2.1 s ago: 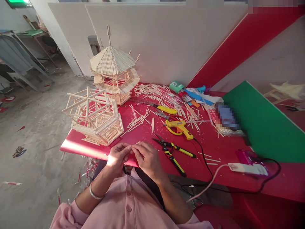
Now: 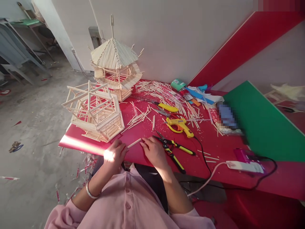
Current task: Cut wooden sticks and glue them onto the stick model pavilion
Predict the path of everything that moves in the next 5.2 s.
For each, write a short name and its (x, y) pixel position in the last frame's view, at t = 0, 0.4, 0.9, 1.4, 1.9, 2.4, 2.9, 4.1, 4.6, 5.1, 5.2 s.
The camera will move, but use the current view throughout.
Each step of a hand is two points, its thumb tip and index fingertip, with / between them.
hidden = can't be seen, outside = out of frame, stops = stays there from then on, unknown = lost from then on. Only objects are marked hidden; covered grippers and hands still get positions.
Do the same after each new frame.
short wooden stick bundle: (134, 143) (134, 144) (136, 144) (134, 147) (132, 147) (131, 143) (131, 143) (130, 141) (129, 150) (13, 85) (26, 73)
yellow hot glue gun: (180, 124) (180, 124) (180, 124) (180, 124) (180, 124) (180, 124) (180, 124) (180, 124) (180, 124) (189, 119) (171, 110)
left hand: (126, 147)/(126, 147) (129, 146)/(128, 145) (130, 147)/(131, 149) (135, 153)/(134, 153) (130, 149)/(128, 156) (132, 146)/(134, 146) (132, 145)/(132, 134) (132, 143)/(133, 140) (132, 151)/(133, 149) (9, 84)/(14, 82) (17, 70)/(17, 67)
right hand: (142, 142)/(141, 139) (141, 142)/(139, 139) (141, 143)/(140, 139) (139, 141)/(137, 142) (136, 142)/(134, 143) (132, 142)/(128, 140) (131, 148)/(130, 139) (133, 150)/(136, 132) (178, 130)/(180, 127) (184, 132)/(187, 124) (166, 127)/(170, 111)

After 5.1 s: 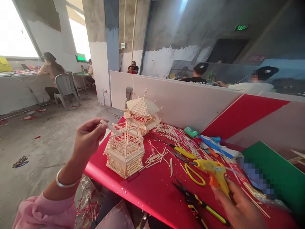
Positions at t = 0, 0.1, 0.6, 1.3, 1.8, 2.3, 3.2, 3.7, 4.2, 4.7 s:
short wooden stick bundle: (107, 124) (110, 117) (117, 119) (123, 120) (125, 121) (126, 122) stops
yellow hot glue gun: (213, 170) (196, 158) (146, 119) stops
left hand: (107, 124)/(106, 122) (109, 116)/(107, 114) (117, 116)/(115, 116) (123, 117)/(122, 117) (125, 118)/(123, 118) (127, 119)/(124, 119) (130, 119)/(129, 120) (131, 121)/(129, 122) stops
right hand: (211, 184)/(211, 175) (194, 172)/(194, 158) (146, 126)/(152, 117) (148, 126)/(151, 117) (150, 126)/(151, 117) (150, 126)/(151, 118) (151, 126)/(152, 118) (150, 126)/(152, 119) (149, 126)/(152, 118) (147, 126)/(152, 119)

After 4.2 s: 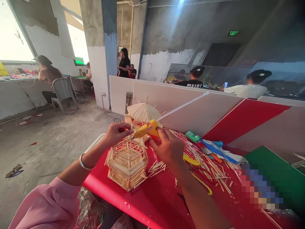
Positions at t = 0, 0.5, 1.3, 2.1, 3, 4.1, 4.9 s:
yellow hot glue gun: (149, 130) (149, 130) (151, 131) (150, 131) (152, 133) (195, 198) (196, 207)
right hand: (153, 135)/(156, 127) (151, 136)/(156, 127) (151, 136)/(157, 128) (149, 138)/(156, 129) (148, 140)/(158, 132) (207, 213)/(202, 202) (206, 210)/(201, 195)

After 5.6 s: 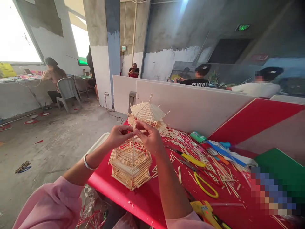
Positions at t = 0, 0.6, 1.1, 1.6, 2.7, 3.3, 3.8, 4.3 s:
right hand: (134, 130)/(134, 122) (134, 130)/(132, 129) (133, 130)/(131, 128) (133, 130)/(134, 119) stops

